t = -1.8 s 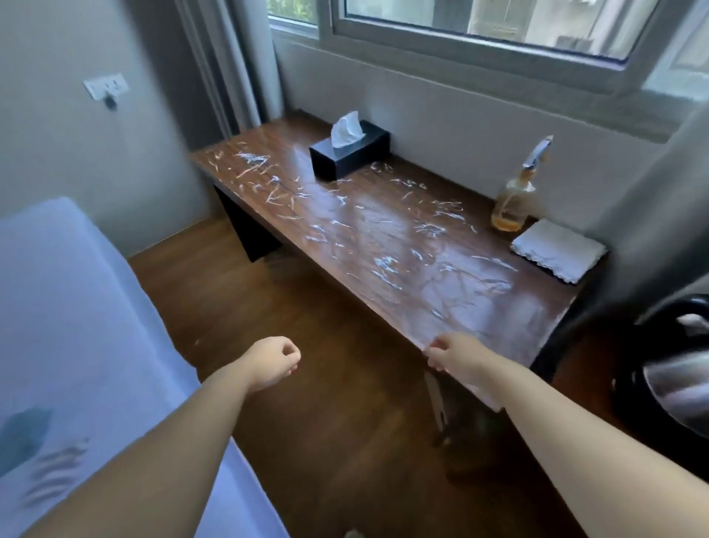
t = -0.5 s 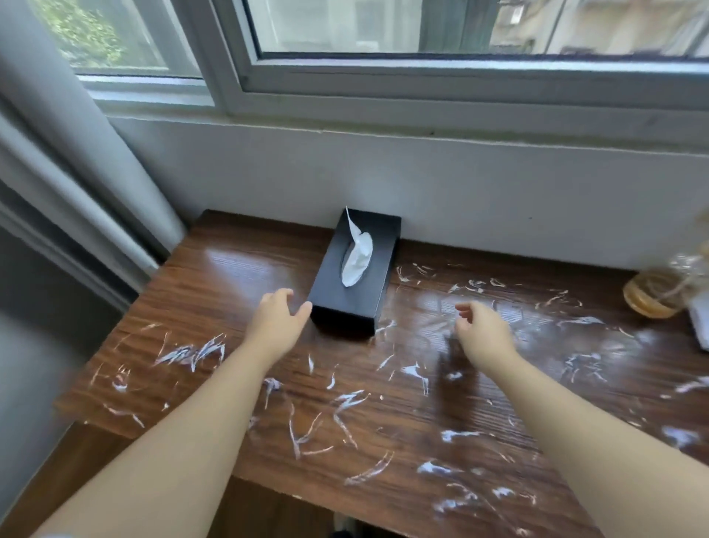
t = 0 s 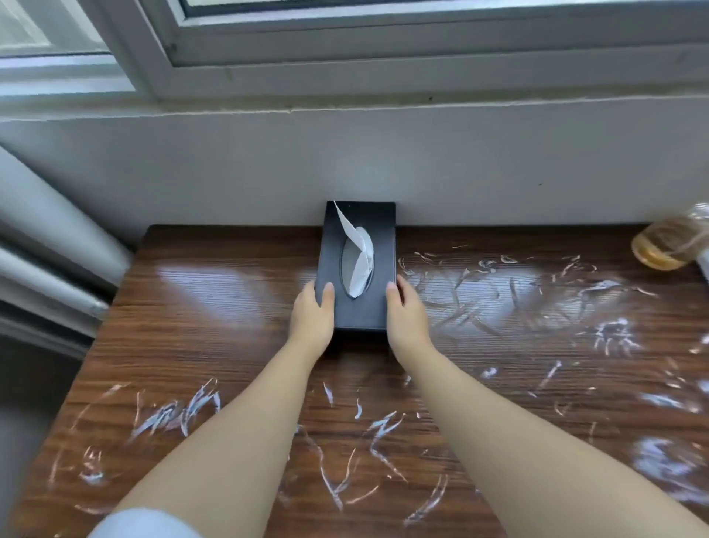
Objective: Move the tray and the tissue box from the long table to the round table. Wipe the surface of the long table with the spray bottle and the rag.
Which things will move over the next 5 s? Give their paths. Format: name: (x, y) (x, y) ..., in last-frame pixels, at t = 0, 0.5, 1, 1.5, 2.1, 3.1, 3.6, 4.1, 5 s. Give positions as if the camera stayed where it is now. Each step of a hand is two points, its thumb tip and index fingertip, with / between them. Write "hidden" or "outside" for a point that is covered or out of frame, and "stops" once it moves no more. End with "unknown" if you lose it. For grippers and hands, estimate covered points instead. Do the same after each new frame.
black tissue box: (358, 266) (386, 266) (598, 320) outside outside outside outside outside hidden
left hand: (327, 282)/(320, 281) (354, 284)/(349, 275) (563, 336)/(549, 316) outside outside outside outside outside outside
right hand: (390, 283)/(395, 273) (413, 287)/(426, 270) (652, 366)/(663, 344) outside outside outside outside outside outside

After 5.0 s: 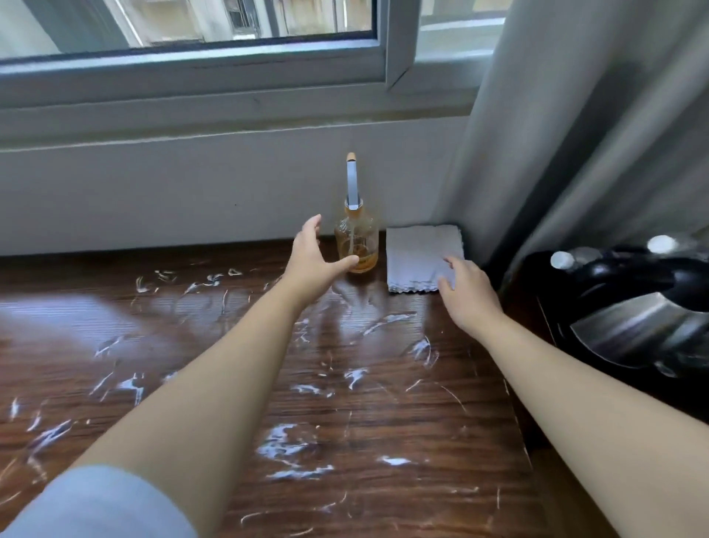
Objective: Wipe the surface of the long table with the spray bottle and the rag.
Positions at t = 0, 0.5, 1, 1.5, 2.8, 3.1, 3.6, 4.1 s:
clear spray bottle with grey trigger: (356, 227) (357, 227) (348, 248) (299, 361) (285, 382) (290, 380) (276, 407) (262, 417)
folded white rag: (423, 257) (423, 257) (425, 257) (430, 263) (381, 275) (428, 259) (417, 343) (407, 288)
left hand: (357, 257)/(318, 215) (375, 205)/(353, 185) (357, 194)/(356, 208) (334, 299)/(329, 309) (308, 310)/(304, 320) (313, 307)/(308, 318) (306, 336)/(295, 353) (294, 345)/(280, 358)
right hand: (444, 276)/(447, 257) (423, 252)/(421, 233) (406, 259)/(412, 239) (414, 266)/(414, 242) (353, 281)/(352, 258) (400, 260)/(403, 235) (385, 349)/(386, 316) (375, 287)/(382, 259)

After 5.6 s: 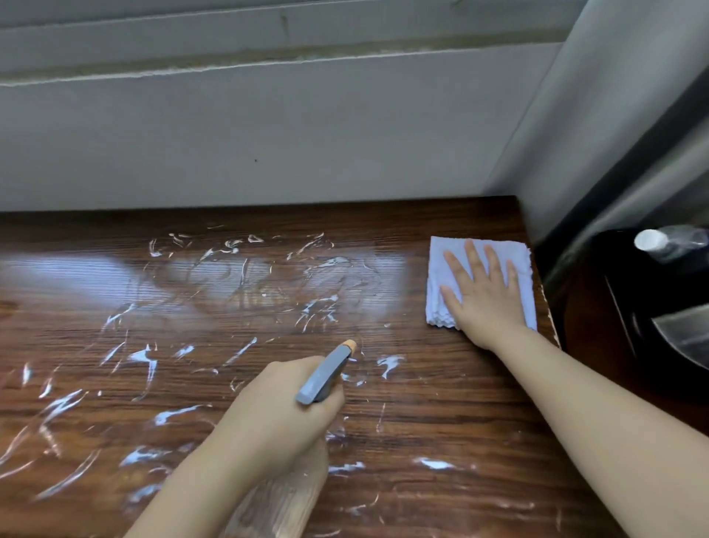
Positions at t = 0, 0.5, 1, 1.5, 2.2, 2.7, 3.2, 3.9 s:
clear spray bottle with grey trigger: (290, 460) (294, 529) (256, 536) outside outside outside outside outside
folded white rag: (480, 284) (515, 425) (422, 379) (541, 428) (453, 384) (549, 456) (449, 504) (431, 361)
left hand: (337, 374)/(314, 390) (324, 475)/(325, 461) (305, 464)/(304, 467) (314, 493)/(302, 504) (282, 475)/(265, 484) (308, 523)/(288, 519) (282, 512)/(276, 511) (268, 527)/outside
right hand: (446, 284)/(450, 249) (474, 420)/(477, 373) (383, 390)/(385, 347) (500, 419)/(506, 372) (416, 387)/(422, 346) (505, 439)/(518, 392) (402, 495)/(419, 442) (394, 356)/(404, 314)

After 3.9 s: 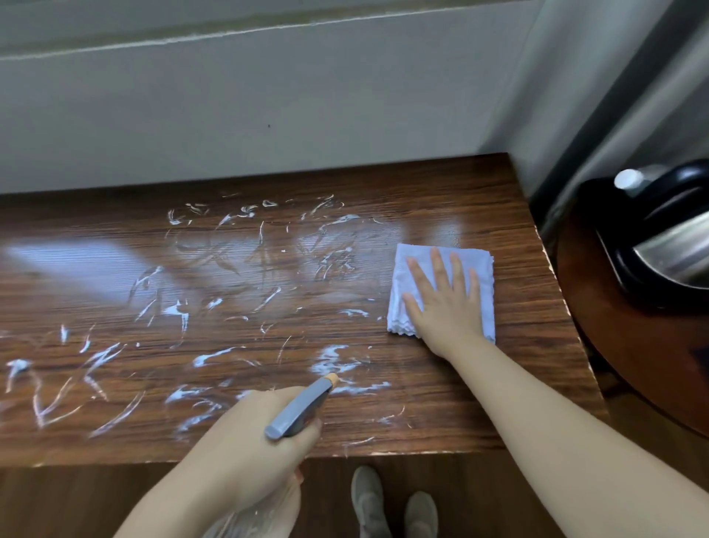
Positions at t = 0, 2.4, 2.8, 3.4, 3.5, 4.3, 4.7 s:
clear spray bottle with grey trigger: (269, 475) hidden hidden (89, 444) (90, 436) (123, 372) (164, 335)
folded white rag: (442, 293) (381, 301) (358, 404) (326, 289) (340, 277) (351, 306) (351, 224)
right hand: (408, 291)/(415, 255) (346, 301)/(360, 266) (316, 400)/(335, 363) (289, 297)/(303, 261) (305, 281)/(319, 246) (316, 314)/(325, 282) (321, 228)/(328, 196)

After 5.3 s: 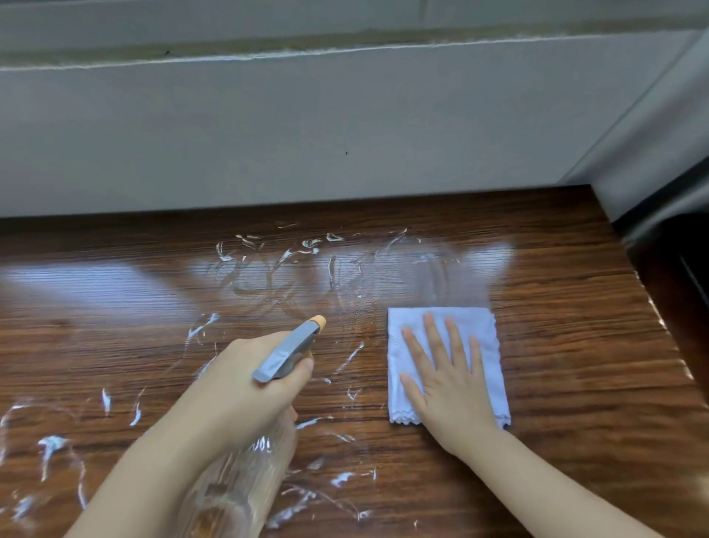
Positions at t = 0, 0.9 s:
clear spray bottle with grey trigger: (250, 438) (254, 409)
folded white rag: (445, 366) (459, 258)
left hand: (311, 352)/(295, 369) (302, 325)/(282, 345)
right hand: (407, 368)/(411, 329) (426, 262)/(432, 229)

